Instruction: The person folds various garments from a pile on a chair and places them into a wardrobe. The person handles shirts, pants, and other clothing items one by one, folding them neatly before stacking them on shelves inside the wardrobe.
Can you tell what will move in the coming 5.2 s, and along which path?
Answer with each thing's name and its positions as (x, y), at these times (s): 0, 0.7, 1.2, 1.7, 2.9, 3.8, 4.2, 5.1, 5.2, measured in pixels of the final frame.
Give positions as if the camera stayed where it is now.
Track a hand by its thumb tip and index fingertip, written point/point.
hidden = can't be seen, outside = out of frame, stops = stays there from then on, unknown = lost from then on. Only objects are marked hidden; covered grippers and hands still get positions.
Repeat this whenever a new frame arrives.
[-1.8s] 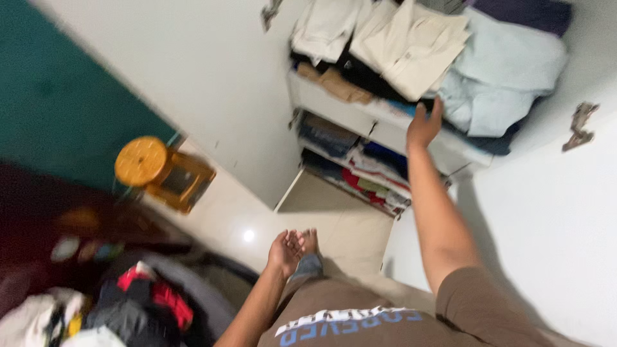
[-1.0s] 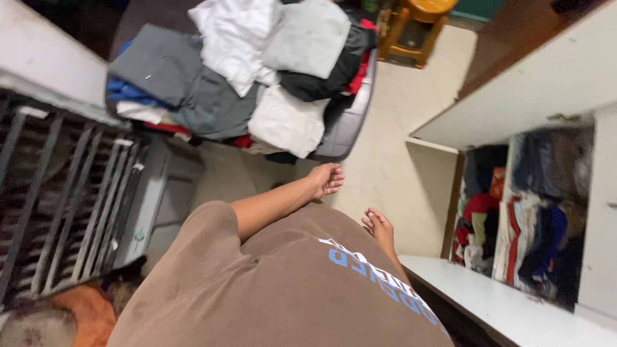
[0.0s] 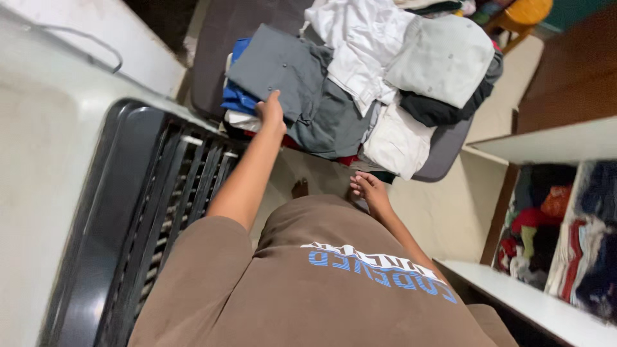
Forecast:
folded dark gray button shirt: (277, 69) (293, 117) (351, 138) (409, 133) (422, 170) (533, 238) (551, 241) outside outside
blue patterned shirt: (236, 94) (236, 94) (236, 94) (271, 94) (304, 144) stops
left hand: (276, 89)/(272, 97) (268, 139)/(274, 129) (292, 164)/(291, 157) (265, 120)/(257, 135) (369, 152)/(385, 146) (536, 220)/(556, 192) (594, 219)/(603, 203) outside outside
right hand: (360, 177)/(356, 173) (344, 138)/(326, 147) (350, 123)/(322, 127) (430, 135)/(401, 127) (472, 173)/(436, 150) (583, 286)/(562, 257) (616, 295)/(598, 264) outside outside

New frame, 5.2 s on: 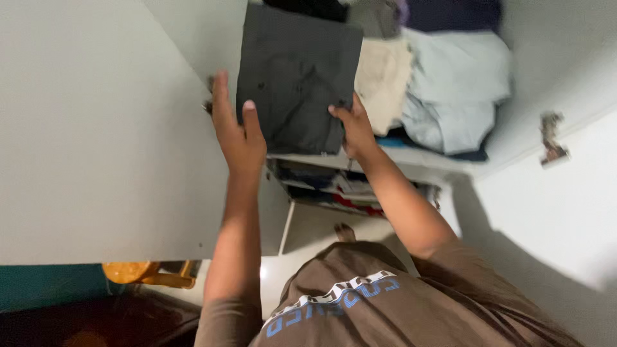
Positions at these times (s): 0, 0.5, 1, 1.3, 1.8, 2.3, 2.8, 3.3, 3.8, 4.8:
folded dark gray button shirt: (297, 82) (282, 76) (270, 96) stops
left hand: (245, 106)/(224, 82) (302, 213)/(298, 204) (299, 220)/(300, 210) (303, 252)/(312, 243) (297, 309)/(301, 291) outside outside outside outside outside
right hand: (331, 108)/(340, 86) (306, 88)/(317, 61) (339, 188)/(334, 175) (367, 241)/(360, 227) (354, 309)/(339, 286) outside outside outside outside outside

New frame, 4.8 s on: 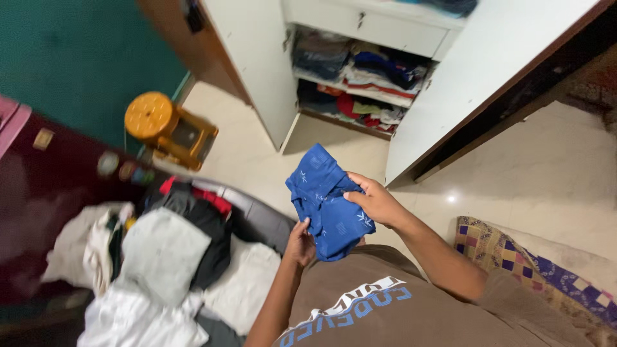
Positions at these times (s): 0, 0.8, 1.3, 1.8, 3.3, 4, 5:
blue patterned shirt: (329, 202) (363, 95) outside outside outside hidden hidden
left hand: (308, 217)/(317, 209) (330, 108)/(333, 107) (306, 59)/(309, 67) (302, 63)/(299, 74) (304, 80)/(304, 89) (284, 214)/(290, 216) outside
right hand: (344, 195)/(332, 180) (380, 116)/(381, 106) outside outside (355, 66)/(356, 79) (330, 171)/(327, 182) (262, 262)/(264, 265)

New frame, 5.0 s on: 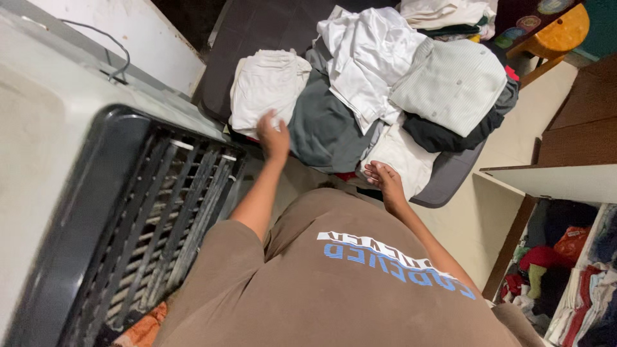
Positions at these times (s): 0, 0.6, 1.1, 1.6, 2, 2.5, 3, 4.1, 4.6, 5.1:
folded white garment: (268, 92) (270, 75) (281, 72) (417, 176) (484, 258) (557, 318) outside outside outside outside
left hand: (282, 117)/(273, 109) (281, 104)/(266, 89) (263, 95)/(262, 69) (360, 157)/(371, 150) (438, 213)/(439, 204) (485, 227)/(480, 239) (600, 204)/(591, 213) outside outside/(616, 200) (588, 223)/(587, 230)
right hand: (379, 164)/(371, 163) (370, 171)/(367, 168) (359, 148)/(350, 142) (446, 180)/(413, 156) (475, 269)/(457, 237) (534, 324)/(522, 296) outside outside outside outside

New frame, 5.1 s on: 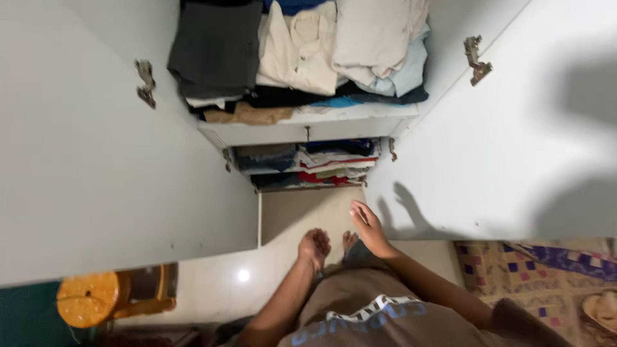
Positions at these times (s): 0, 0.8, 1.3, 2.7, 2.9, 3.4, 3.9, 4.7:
left hand: (315, 230)/(321, 232) (317, 337)/(323, 337) outside outside outside outside outside outside
right hand: (355, 213)/(353, 204) (336, 323)/(330, 323) outside outside outside outside outside outside

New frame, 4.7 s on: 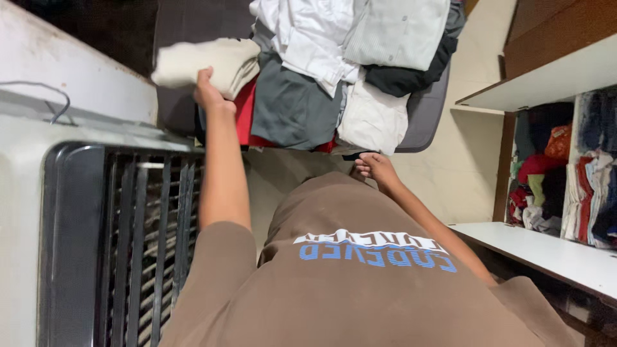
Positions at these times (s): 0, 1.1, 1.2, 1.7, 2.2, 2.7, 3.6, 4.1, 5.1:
cream V-neck sweater: (206, 66) (496, 211) (505, 217) (579, 202) outside outside outside outside hidden
left hand: (208, 69)/(209, 63) (424, 181)/(438, 162) (444, 184)/(457, 168) (543, 169)/(553, 160) outside outside outside outside (468, 178)/(470, 173)
right hand: (366, 155)/(362, 158) (532, 238)/(503, 214) (525, 241)/(495, 221) (546, 227)/(544, 221) outside outside outside outside (488, 189)/(482, 183)

